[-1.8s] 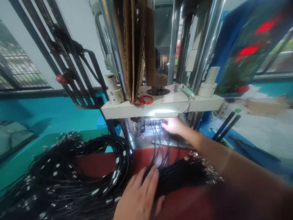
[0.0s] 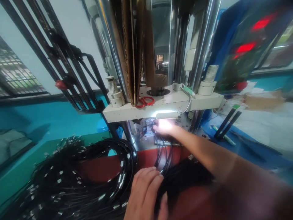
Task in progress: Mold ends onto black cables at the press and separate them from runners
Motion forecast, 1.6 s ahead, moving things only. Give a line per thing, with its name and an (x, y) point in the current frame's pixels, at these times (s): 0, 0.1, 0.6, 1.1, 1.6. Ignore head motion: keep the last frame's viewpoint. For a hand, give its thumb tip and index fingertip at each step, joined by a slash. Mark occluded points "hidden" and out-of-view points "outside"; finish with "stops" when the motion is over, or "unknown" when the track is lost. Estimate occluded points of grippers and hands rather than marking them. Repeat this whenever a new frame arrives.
left hand: (159, 192)/(164, 177) (159, 193)/(164, 179) (150, 170)/(160, 155) (154, 131)/(159, 122) (158, 129)/(161, 120)
right hand: (154, 126)/(155, 123) (152, 126)/(155, 123) (157, 124)/(160, 120) (166, 125)/(164, 120) (163, 126)/(162, 120)

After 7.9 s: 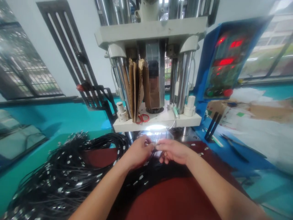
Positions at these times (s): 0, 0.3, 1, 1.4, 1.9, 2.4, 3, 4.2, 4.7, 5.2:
handful of black cables with metal plugs: hidden hidden hidden hidden hidden (148, 159) (151, 161) (146, 163) stops
left hand: (155, 144)/(153, 146) (153, 145)/(153, 145) (137, 194)/(144, 163) (136, 180)/(144, 173) (136, 165)/(138, 166) (137, 161)/(139, 165) (139, 174)/(139, 170) (137, 166)/(141, 164) (138, 166)/(142, 163) (139, 171)/(143, 165)
right hand: (157, 148)/(157, 149) (155, 145)/(156, 145) (171, 159)/(168, 146) (168, 183)/(163, 163) (154, 172)/(150, 162) (156, 161)/(163, 164) (164, 157)/(158, 156) (150, 173)/(152, 166) (151, 167)/(153, 167) (153, 162)/(155, 167)

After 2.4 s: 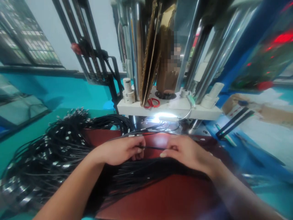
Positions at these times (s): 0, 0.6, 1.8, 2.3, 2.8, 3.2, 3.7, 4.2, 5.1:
handful of black cables with metal plugs: (155, 149) (157, 151) (151, 153) (151, 153) (151, 154) (149, 156) (153, 156) (152, 157) (154, 159)
left hand: (142, 149)/(144, 153) (143, 163)/(143, 158) (142, 154)/(146, 152) (143, 155)/(148, 152) (144, 161)/(149, 154) (143, 159)/(149, 153) (145, 160)/(148, 157) (143, 175)/(143, 162) (145, 164)/(143, 164)
right hand: (165, 153)/(171, 156) (173, 149)/(165, 147) (155, 164)/(157, 155) (157, 157)/(159, 157) (159, 152)/(161, 158) (154, 159)/(157, 161) (161, 173)/(164, 160) (160, 160)/(164, 162) (164, 161)/(166, 163)

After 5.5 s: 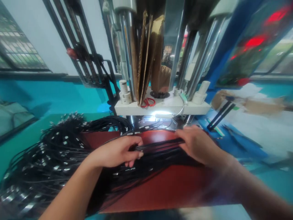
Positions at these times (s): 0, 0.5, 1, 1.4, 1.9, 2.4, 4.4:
handful of black cables with metal plugs: (159, 145) (204, 156) (199, 158) (196, 156) (194, 155) (199, 155) (186, 127)
left hand: (145, 154)/(140, 157) (221, 178)/(209, 177) (214, 177)/(209, 165) (200, 159)/(200, 153) (206, 170)/(199, 160) (199, 164)/(190, 167) (90, 150)/(97, 139)
right hand: (181, 142)/(179, 141) (201, 144)/(197, 144) (239, 113)/(228, 111) (271, 118)/(256, 121) (201, 151)/(198, 152) (196, 155)/(190, 155) (188, 120)/(189, 121)

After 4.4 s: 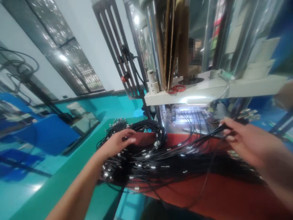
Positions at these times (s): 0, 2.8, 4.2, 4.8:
metal mold insert bar: (207, 134) (207, 134) (250, 140) (260, 166)
handful of black cables with metal plugs: (222, 129) (245, 160) (236, 181) (233, 182)
left hand: (136, 143)/(139, 136) (278, 195)/(270, 198) (244, 185)/(241, 186) (259, 195)/(249, 193)

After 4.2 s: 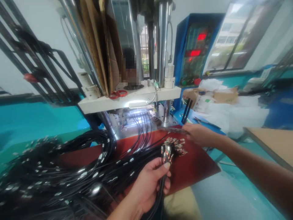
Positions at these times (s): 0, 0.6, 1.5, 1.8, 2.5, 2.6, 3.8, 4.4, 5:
metal mold insert bar: (173, 130) (176, 146) (173, 146) (172, 146) (173, 149) (173, 149) (166, 148) (172, 150) (171, 150)
handful of black cables with metal plugs: (165, 164) (164, 166) (166, 161) (165, 161) (158, 155) (160, 155) (158, 157) (156, 151) (155, 152)
left hand: (169, 164)/(168, 166) (175, 167)/(172, 168) (177, 166)/(176, 173) (176, 165)/(175, 174) (167, 154)/(169, 158) (170, 157)/(170, 161) (173, 166)/(171, 168) (162, 155)/(163, 158) (162, 152)/(165, 156)
right hand: (187, 135)/(184, 135) (182, 148)/(176, 157) (179, 151)/(173, 157) (178, 152)/(171, 154) (178, 150)/(173, 157) (178, 150)/(173, 158) (173, 153)/(165, 153) (177, 152)/(171, 154) (176, 153)/(171, 153)

